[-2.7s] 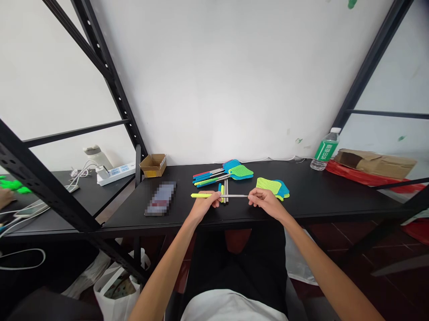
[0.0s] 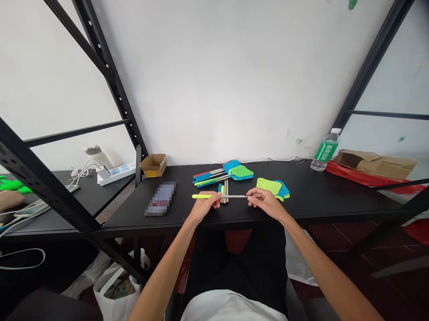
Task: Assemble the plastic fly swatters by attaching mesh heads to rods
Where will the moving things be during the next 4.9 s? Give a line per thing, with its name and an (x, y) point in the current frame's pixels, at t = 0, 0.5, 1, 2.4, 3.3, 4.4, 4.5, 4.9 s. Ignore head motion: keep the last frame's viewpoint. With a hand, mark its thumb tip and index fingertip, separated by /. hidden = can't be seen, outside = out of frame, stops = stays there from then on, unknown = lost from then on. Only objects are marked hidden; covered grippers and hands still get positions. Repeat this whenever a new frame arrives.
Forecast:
left hand: (221, 193)/(223, 203) (222, 193)/(223, 203) (223, 195)/(224, 203) (226, 199)/(224, 197) (225, 198)/(224, 197) (226, 200)/(225, 197) stops
right hand: (249, 197)/(247, 197) (249, 196)/(249, 202) (250, 195)/(250, 203) (250, 195)/(250, 202) (249, 198)/(247, 197) (248, 198)/(248, 203) stops

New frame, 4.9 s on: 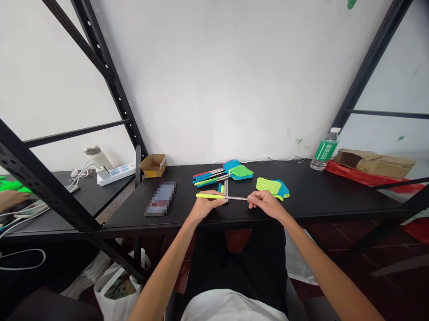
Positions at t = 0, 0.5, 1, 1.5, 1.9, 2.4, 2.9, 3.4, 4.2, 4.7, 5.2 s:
left hand: (227, 201)/(226, 197) (226, 199)/(225, 196) (226, 200)/(225, 196) (226, 201)/(225, 196) (226, 201)/(226, 196) (224, 194)/(223, 203) (224, 194)/(221, 208) (226, 197)/(223, 207) (219, 190)/(219, 203) stops
right hand: (248, 197)/(249, 206) (247, 200)/(246, 197) (248, 200)/(248, 201) (248, 199)/(248, 202) (248, 198)/(248, 204) (250, 195)/(249, 200) (249, 196)/(249, 202) (250, 196)/(250, 203) (265, 192)/(274, 176) (263, 195)/(271, 188) (268, 191)/(278, 179)

